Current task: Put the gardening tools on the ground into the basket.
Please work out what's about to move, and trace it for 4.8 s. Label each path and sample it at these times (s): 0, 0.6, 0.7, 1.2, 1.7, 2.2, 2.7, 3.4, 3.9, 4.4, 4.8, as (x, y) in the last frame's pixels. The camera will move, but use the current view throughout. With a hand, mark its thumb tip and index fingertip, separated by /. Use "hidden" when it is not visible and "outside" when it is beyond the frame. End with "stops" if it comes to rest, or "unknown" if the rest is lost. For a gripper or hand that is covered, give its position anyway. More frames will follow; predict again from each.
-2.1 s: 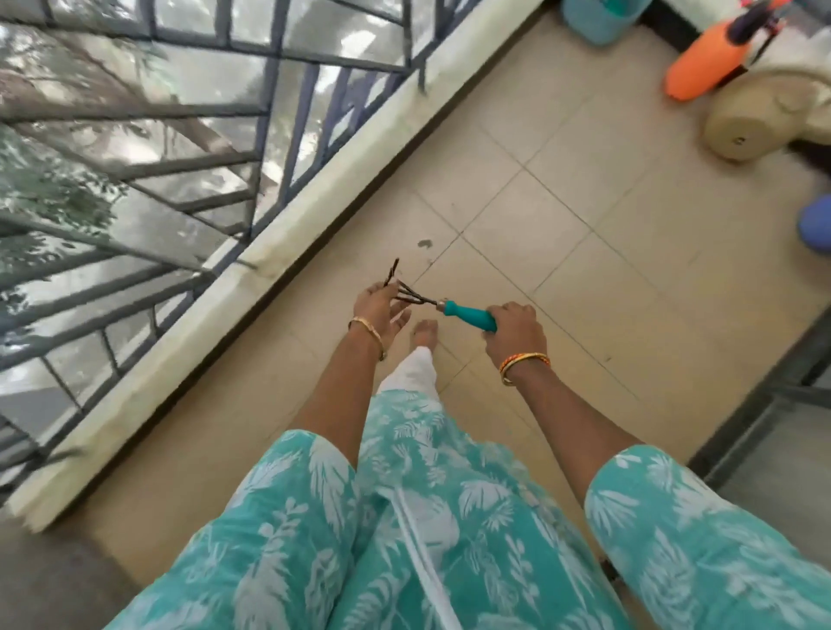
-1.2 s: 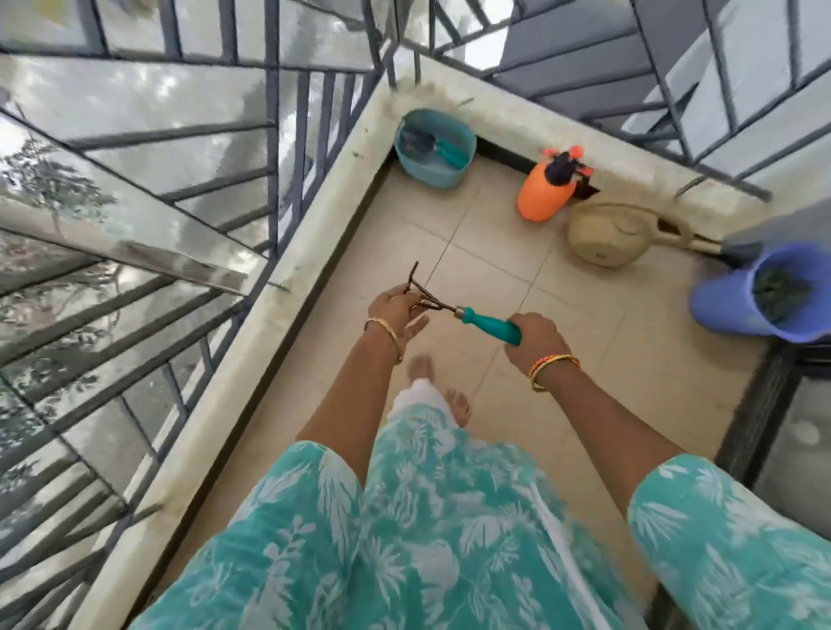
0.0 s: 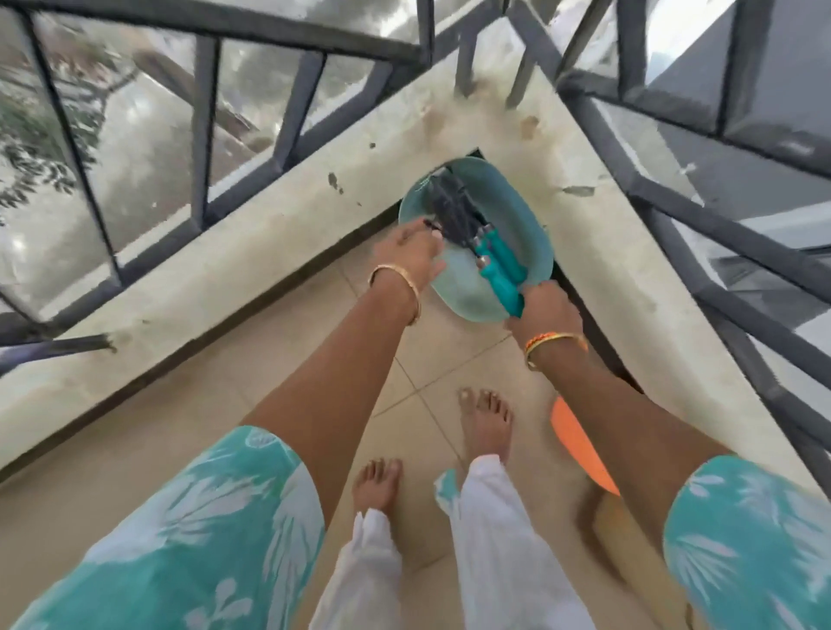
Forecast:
hand rake with teal handle: (482, 261) (477, 231) (475, 233) (477, 241) stops
left hand: (438, 239)/(432, 221) (442, 232)/(425, 195) (440, 239)/(423, 201) (374, 338)/(350, 273) outside/(155, 624) outside outside outside outside outside outside
right hand: (512, 308)/(524, 291) (495, 261)/(512, 251) (496, 256)/(513, 250) (460, 267)/(469, 249) (204, 625)/(214, 524) outside outside outside outside outside outside

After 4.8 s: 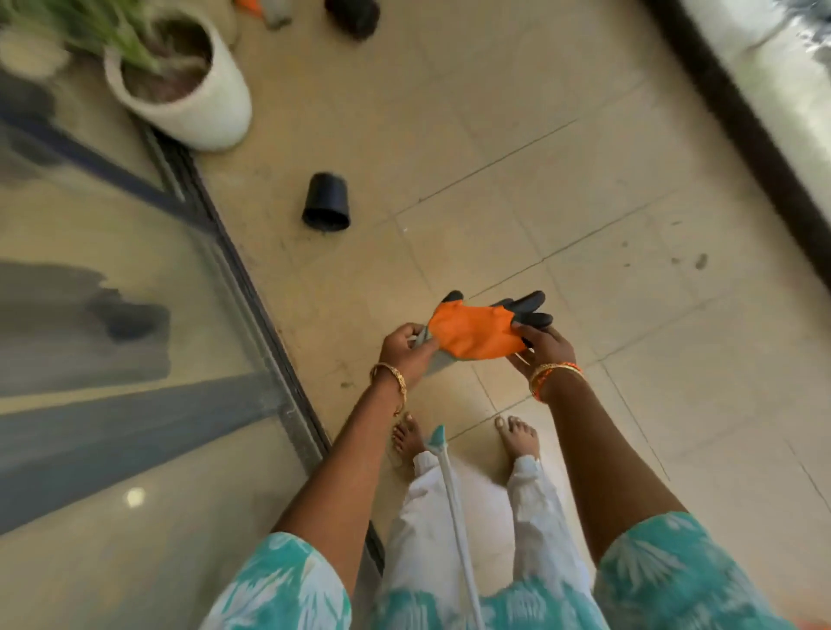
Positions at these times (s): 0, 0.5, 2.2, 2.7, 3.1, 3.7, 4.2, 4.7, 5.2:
orange and grey gardening glove: (475, 331) outside outside outside outside outside stops
left hand: (444, 347)/(443, 345) outside outside outside unknown
right hand: (523, 331)/(529, 327) outside outside outside outside outside outside outside outside

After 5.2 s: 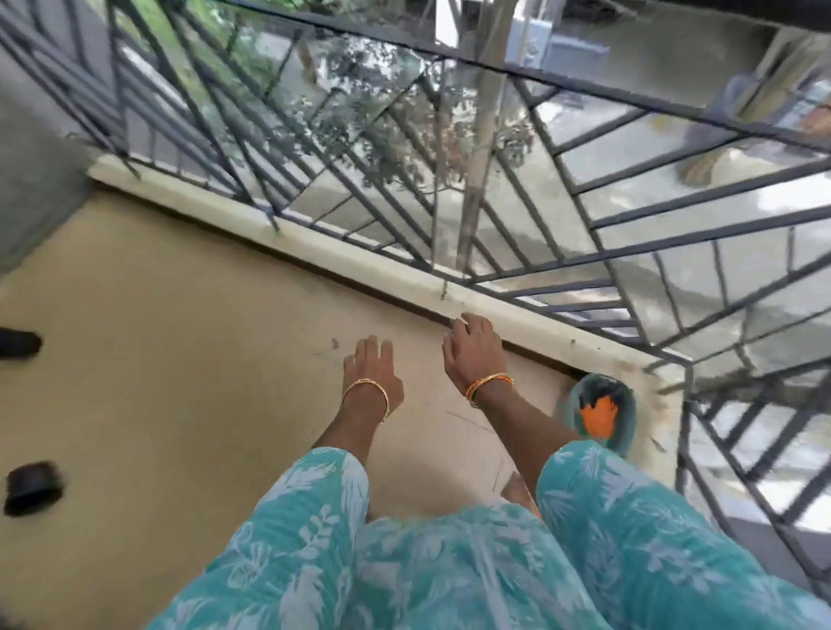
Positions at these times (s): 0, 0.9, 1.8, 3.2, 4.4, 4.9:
left hand: (383, 373)/(376, 337) (14, 294)/outside outside outside outside outside
right hand: (439, 340)/(445, 334) (38, 248)/(44, 239) outside outside outside outside

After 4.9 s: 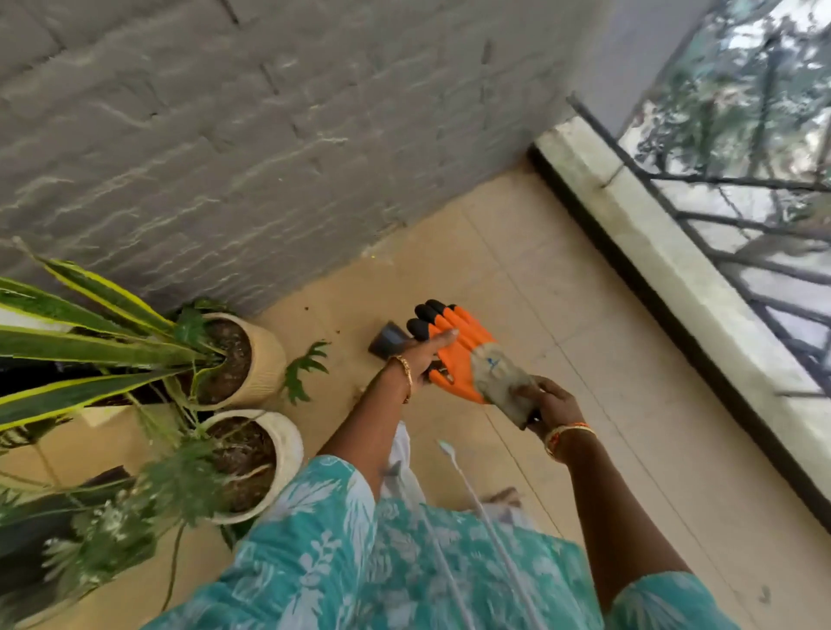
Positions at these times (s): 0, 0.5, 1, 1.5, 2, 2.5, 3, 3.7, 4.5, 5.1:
orange and grey gardening glove: (473, 364) (741, 562) outside outside outside outside outside outside outside outside
left hand: (457, 338)/(453, 342) (726, 522)/(708, 513) outside outside outside outside outside outside outside outside
right hand: (510, 393)/(515, 387) outside outside outside outside outside outside outside outside outside

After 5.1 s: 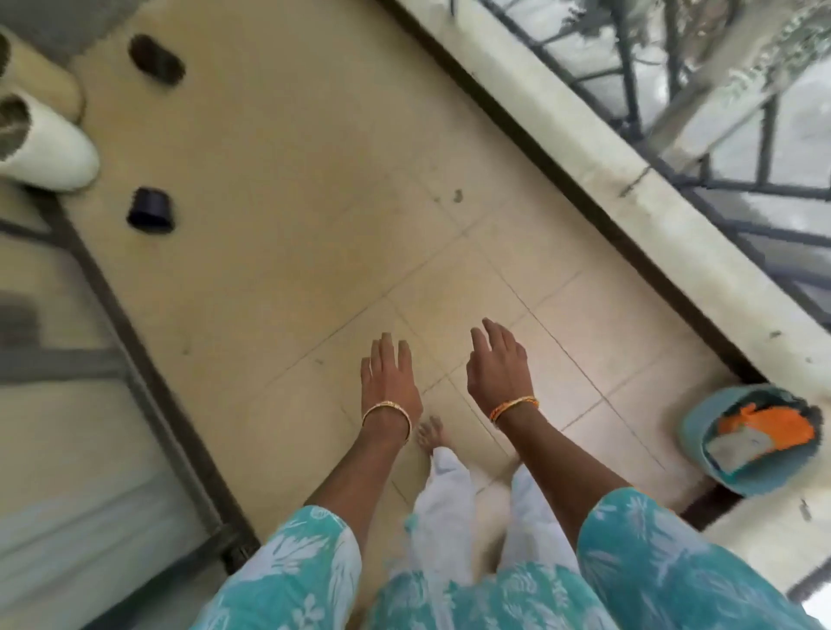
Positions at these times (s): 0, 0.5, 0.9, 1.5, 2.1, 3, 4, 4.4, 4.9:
small black plastic pot: (151, 210) (151, 210) (151, 210) (151, 210) (151, 210) (147, 209) (98, 142) (178, 132) (384, 215)
left hand: (401, 381)/(391, 336) (226, 407)/(205, 375) (140, 348)/(121, 328) (46, 244)/(39, 244) (89, 237)/(94, 238) (126, 218)/(126, 215) (67, 145)/(63, 148) (149, 132)/(154, 132) (349, 204)/(350, 199)
right hand: (472, 376)/(470, 347) (319, 335)/(311, 307) (204, 262)/(202, 246) (91, 163)/(93, 157) (118, 193)/(126, 189) (145, 197)/(148, 194) (103, 137)/(116, 142) (181, 137)/(194, 142) (384, 247)/(390, 245)

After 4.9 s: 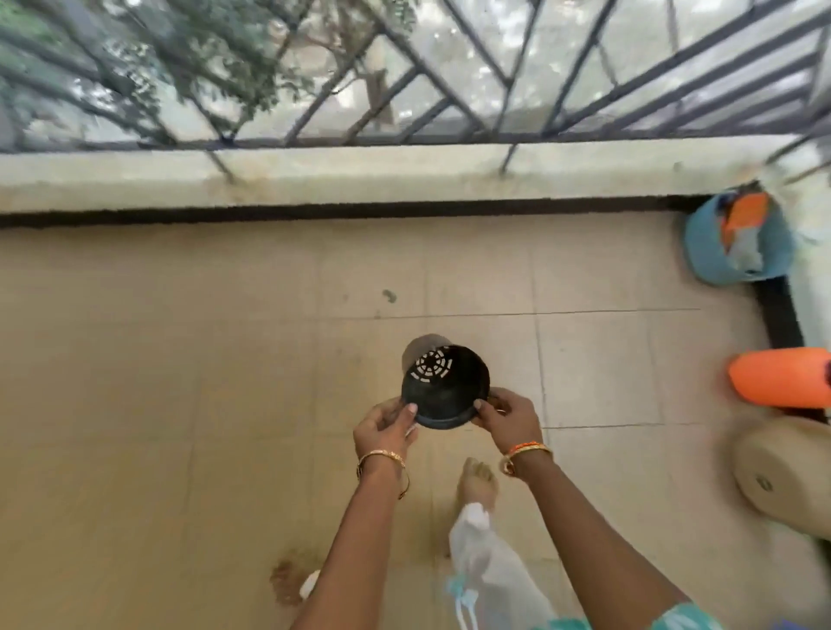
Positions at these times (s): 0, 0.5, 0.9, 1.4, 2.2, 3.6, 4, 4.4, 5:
small black plastic pot: (444, 382) (621, 289) (644, 237) (612, 222) (649, 177) hidden hidden hidden hidden
left hand: (414, 410)/(408, 405) (586, 301)/(590, 296) (620, 227)/(621, 224) (598, 228)/(596, 232) (602, 215)/(590, 198) outside outside outside outside
right hand: (477, 406)/(475, 397) (641, 322)/(642, 318) (657, 264)/(659, 265) (615, 246)/(618, 246) (655, 213)/(653, 210) outside outside outside outside

